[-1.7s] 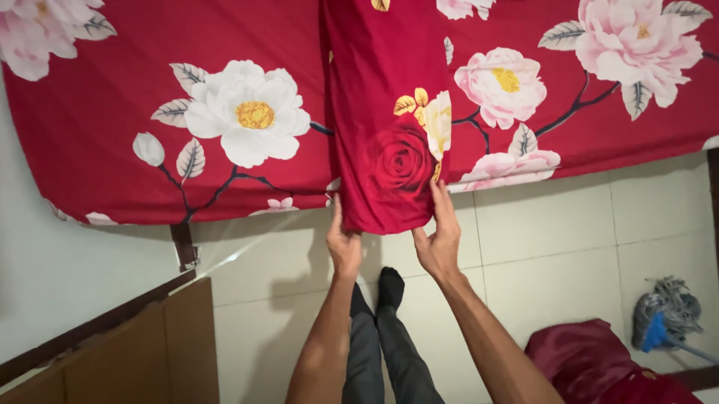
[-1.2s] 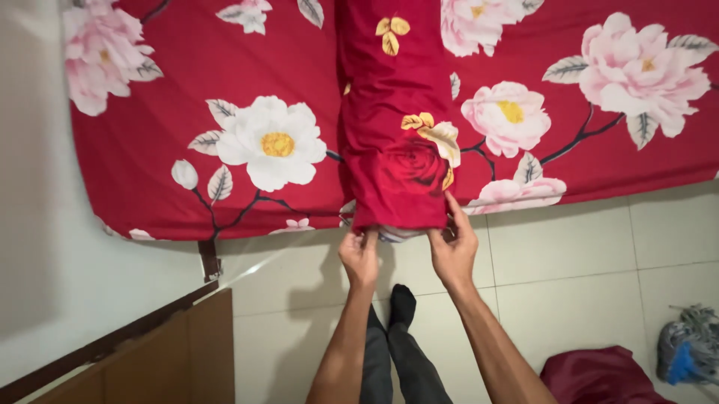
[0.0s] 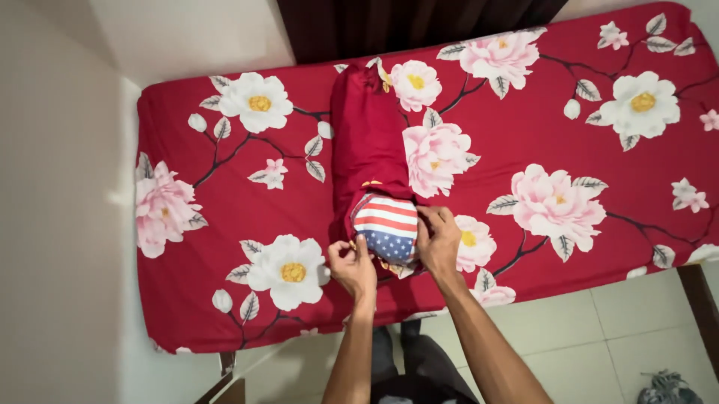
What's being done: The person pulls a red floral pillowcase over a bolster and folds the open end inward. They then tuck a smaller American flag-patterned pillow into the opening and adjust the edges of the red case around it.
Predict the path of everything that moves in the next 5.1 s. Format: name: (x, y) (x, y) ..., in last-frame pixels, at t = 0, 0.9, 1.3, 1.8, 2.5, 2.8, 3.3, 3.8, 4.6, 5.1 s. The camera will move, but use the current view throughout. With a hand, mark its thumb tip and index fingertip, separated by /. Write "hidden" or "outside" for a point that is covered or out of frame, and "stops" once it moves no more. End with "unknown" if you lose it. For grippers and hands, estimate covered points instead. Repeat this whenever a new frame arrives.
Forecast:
red floral pillowcase: (370, 157) (382, 158) (388, 165) (379, 168) (377, 171) (378, 171) (380, 171) (383, 176) (376, 213) (372, 252)
American flag-patterned pillow: (386, 228) (397, 228) (412, 236) (409, 243) (404, 255) (410, 261) (414, 274) (406, 289) (391, 340) (385, 367)
left hand: (361, 237)/(351, 242) (372, 224)/(361, 218) (384, 219)/(368, 216) (386, 225)/(377, 218) (372, 228)/(362, 221) (374, 229)/(372, 229) (372, 228)/(374, 232) (365, 244)/(364, 251) (364, 328)/(363, 324) (375, 353)/(371, 347)
right hand: (420, 217)/(421, 207) (415, 201)/(416, 197) (442, 203)/(442, 201) (425, 205)/(422, 213) (410, 219)/(409, 226) (416, 219)/(414, 227) (423, 226)/(422, 233) (413, 266)/(413, 257) (406, 320)/(405, 318) (393, 350)/(393, 346)

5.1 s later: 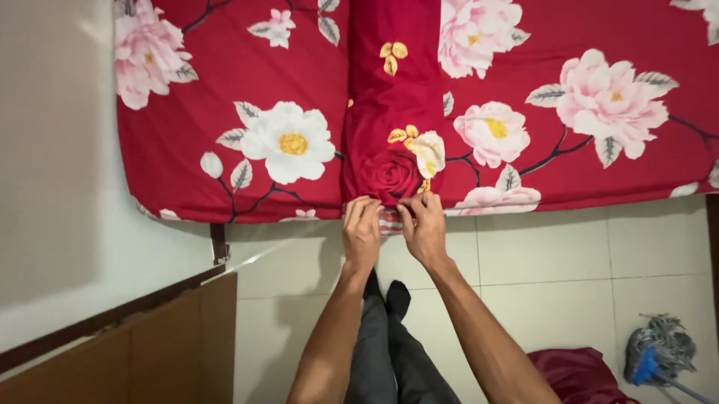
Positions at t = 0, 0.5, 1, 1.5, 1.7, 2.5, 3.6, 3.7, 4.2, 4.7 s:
red floral pillowcase: (393, 90) (388, 133) (384, 156) (375, 151) (369, 144) (329, 141) (361, 142) (369, 141) (375, 140) (365, 132)
American flag-patterned pillow: (390, 222) hidden hidden hidden hidden (362, 233) hidden hidden hidden hidden
left hand: (381, 207)/(378, 199) (361, 237)/(360, 231) (354, 267)/(354, 263) (373, 244)/(353, 224) (359, 231)/(334, 217) (324, 241)/(334, 239) (372, 249)/(355, 226) (358, 248)/(360, 233) (380, 247)/(372, 224) (377, 221)/(348, 207)
right hand: (401, 208)/(402, 203) (402, 232)/(403, 224) (399, 256)/(395, 250) (407, 224)/(413, 214) (389, 224)/(393, 216) (302, 261)/(295, 248) (411, 227)/(412, 224) (433, 230)/(434, 227) (413, 211)/(428, 190) (408, 220)/(413, 203)

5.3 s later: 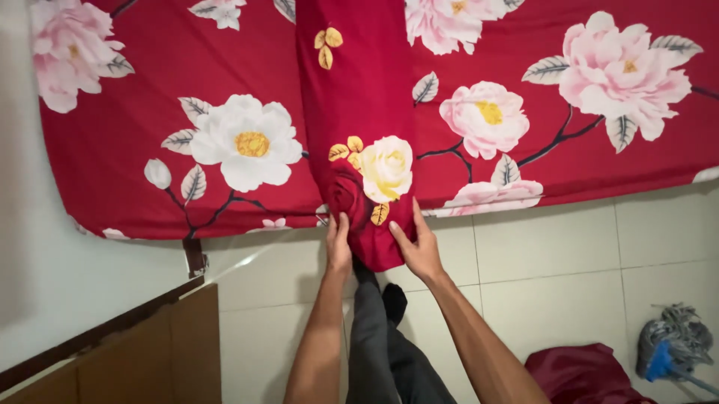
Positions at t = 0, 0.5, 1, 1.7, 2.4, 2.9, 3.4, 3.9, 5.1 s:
red floral pillowcase: (359, 112) (350, 51) outside outside outside outside outside outside outside
American flag-patterned pillow: hidden (392, 164) (399, 12) outside outside outside outside outside (421, 24)
left hand: (340, 217)/(339, 209) (319, 155)/(307, 139) (356, 39)/outside outside outside outside outside outside (365, 5)/(365, 4)
right hand: (392, 224)/(412, 196) (428, 152)/(430, 120) (443, 17)/(439, 4) outside outside (432, 1)/outside outside outside (473, 27)/(468, 26)

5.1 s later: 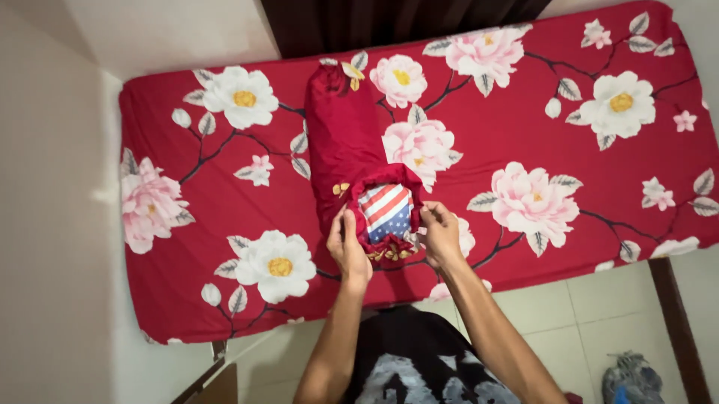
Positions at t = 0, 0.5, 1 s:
red floral pillowcase: (353, 157) (392, 184) (442, 183)
American flag-patterned pillow: (386, 212) (444, 248) (544, 251)
left hand: (346, 212)/(347, 202) (440, 258)/(417, 246) (535, 274)/(519, 263)
right hand: (424, 208)/(420, 207) (478, 235)/(473, 236) (568, 228)/(560, 224)

